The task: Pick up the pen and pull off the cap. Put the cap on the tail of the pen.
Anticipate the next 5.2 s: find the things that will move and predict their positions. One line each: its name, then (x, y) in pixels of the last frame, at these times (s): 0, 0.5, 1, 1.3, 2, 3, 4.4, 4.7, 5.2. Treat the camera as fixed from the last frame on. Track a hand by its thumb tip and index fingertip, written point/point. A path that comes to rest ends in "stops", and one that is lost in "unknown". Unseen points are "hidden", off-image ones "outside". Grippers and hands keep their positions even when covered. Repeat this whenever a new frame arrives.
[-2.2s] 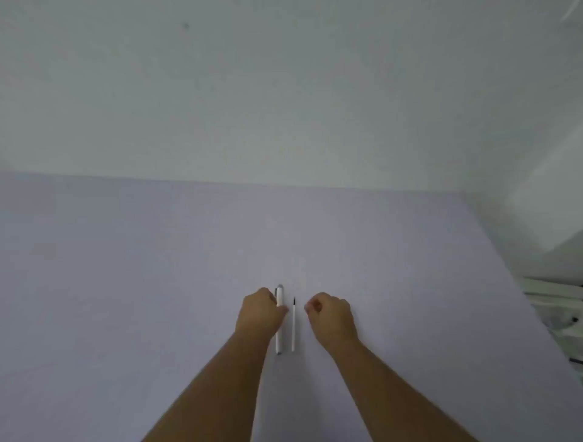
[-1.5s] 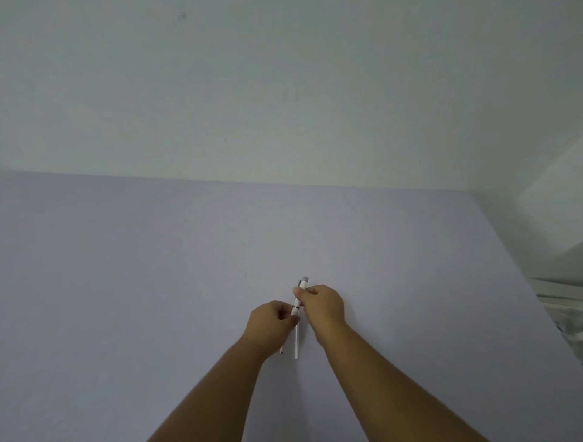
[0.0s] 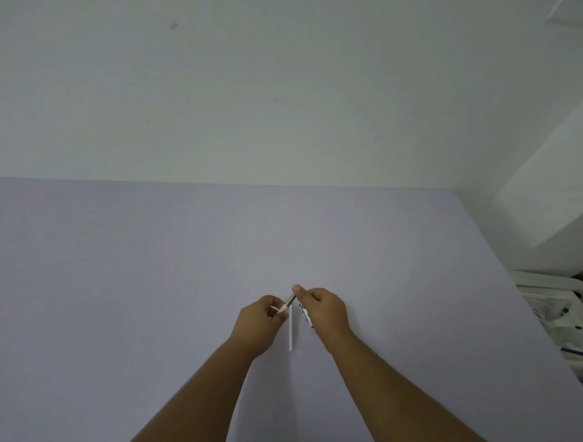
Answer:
white pen barrel: (275, 316) (284, 302) (283, 299) (283, 299) (285, 300) (285, 296) (275, 315) (280, 311) (275, 317)
silver pen tip section: (291, 300) (298, 288) (304, 281) (305, 282) (306, 282) (306, 278) (317, 310) (318, 316) (318, 316)
clear refill with dark ink: hidden hidden hidden hidden hidden hidden (290, 297) (293, 295) (332, 323)
left hand: (284, 307)/(284, 307) (289, 293)/(298, 303) (287, 287)/(295, 296) (287, 288)/(294, 296) (289, 288)/(296, 297) (288, 284)/(294, 293) (278, 308)/(289, 308) (285, 302)/(295, 302) (279, 310)/(287, 308)
right hand: (295, 286)/(300, 305) (296, 279)/(295, 288) (298, 283)/(296, 282) (299, 282)/(297, 282) (300, 275)/(300, 275) (297, 276)/(296, 280) (321, 313)/(320, 311) (303, 298)/(300, 290) (333, 306)/(334, 317)

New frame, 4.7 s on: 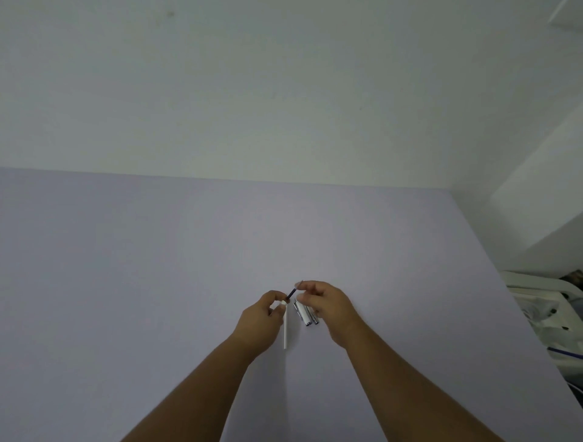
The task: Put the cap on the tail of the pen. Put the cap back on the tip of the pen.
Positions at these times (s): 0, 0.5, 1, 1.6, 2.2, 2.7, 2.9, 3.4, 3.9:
white pen barrel: (275, 309) (270, 315) (268, 316) (250, 319) (271, 314) (283, 314) (280, 312) (273, 316) (282, 315)
silver pen tip section: (313, 315) (313, 315) (313, 315) (313, 315) (313, 315) (313, 315) (313, 315) (311, 295) (310, 275)
white ink refill: (285, 324) (285, 324) (285, 324) (279, 315) (292, 293) (296, 302) (288, 300) (281, 305) (291, 305)
clear refill with dark ink: (290, 295) (328, 323) (326, 328) (328, 333) stops
left hand: (280, 300)/(290, 300) (275, 308)/(282, 307) (271, 313)/(278, 312) (254, 314)/(257, 311) (278, 308)/(281, 306) (295, 305)/(298, 305) (287, 308)/(295, 296) (279, 313)/(287, 302) (287, 310)/(293, 298)
right hand: (299, 296)/(296, 289) (328, 304)/(329, 315) (322, 303)/(325, 314) (287, 316)/(285, 315) (289, 296)/(287, 302) (303, 277)/(301, 286) (319, 292)/(317, 298) (315, 298)/(315, 305) (309, 275)/(307, 276)

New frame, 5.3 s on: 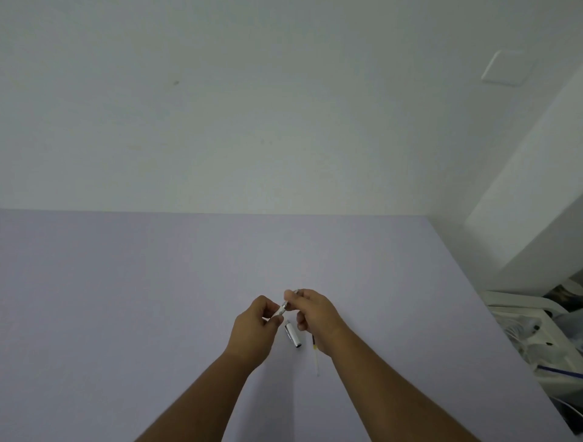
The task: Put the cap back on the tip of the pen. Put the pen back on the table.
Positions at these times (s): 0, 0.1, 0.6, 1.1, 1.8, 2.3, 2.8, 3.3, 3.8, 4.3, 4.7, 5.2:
white pen barrel: (272, 317) (276, 316) (282, 314) (286, 317) (284, 313) (282, 315) (280, 311) (273, 315) (253, 345) (257, 345) (267, 347) (276, 346)
white pen cap with clip: (293, 335) (293, 335) (293, 335) (293, 335) (293, 335) (293, 335) (293, 335) (293, 335) (285, 328) (287, 324) (296, 286) (297, 293)
silver pen tip section: (291, 299) (294, 300) (300, 299) (303, 306) (304, 299) (302, 303) (299, 301) (289, 302) (257, 310) (264, 311) (277, 312) (286, 315)
left hand: (279, 313)/(279, 314) (280, 311)/(280, 313) (286, 311)/(287, 314) (290, 313)/(291, 317) (287, 310)/(288, 315) (285, 312)/(286, 315) (280, 310)/(284, 315) (276, 314)/(275, 316) (259, 335)/(259, 328) (265, 338)/(265, 333) (276, 339)/(276, 334) (284, 339)/(285, 335)
right hand: (284, 292)/(284, 302) (287, 295)/(285, 303) (293, 290)/(292, 300) (294, 292)/(300, 307) (295, 295)/(293, 299) (290, 290)/(292, 305) (289, 291)/(290, 300) (286, 289)/(285, 304) (290, 322)/(292, 321) (286, 326)/(289, 321) (289, 276)/(294, 281) (288, 281)/(298, 288)

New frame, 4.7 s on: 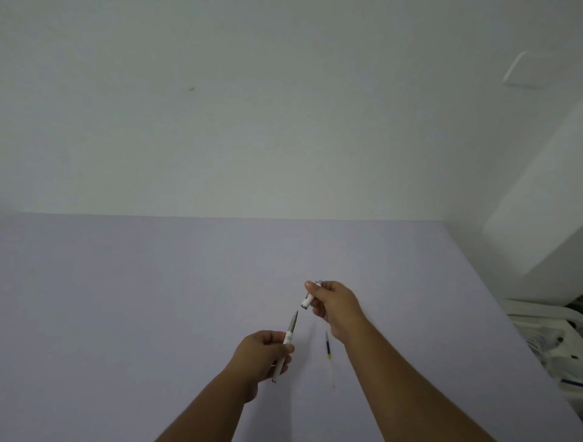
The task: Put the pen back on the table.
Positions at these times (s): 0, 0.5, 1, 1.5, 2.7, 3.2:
white pen barrel: (282, 356) (292, 357) (296, 353) (297, 358) (300, 367) (300, 367)
white pen cap with clip: (312, 294) (313, 302) (309, 310) (309, 316) (299, 332) (298, 332)
clear refill with dark ink: (330, 359) (330, 359) (330, 359) (330, 359) (317, 353) (318, 353)
left hand: (292, 348)/(291, 343) (301, 349)/(302, 345) (304, 344)/(306, 339) (304, 347)/(307, 344) (302, 353)/(295, 347) (299, 350)/(288, 345)
right hand: (304, 284)/(310, 289) (304, 290)/(313, 296) (298, 299)/(307, 303) (298, 307)/(304, 312) (316, 348)/(318, 350) (316, 342)/(319, 350)

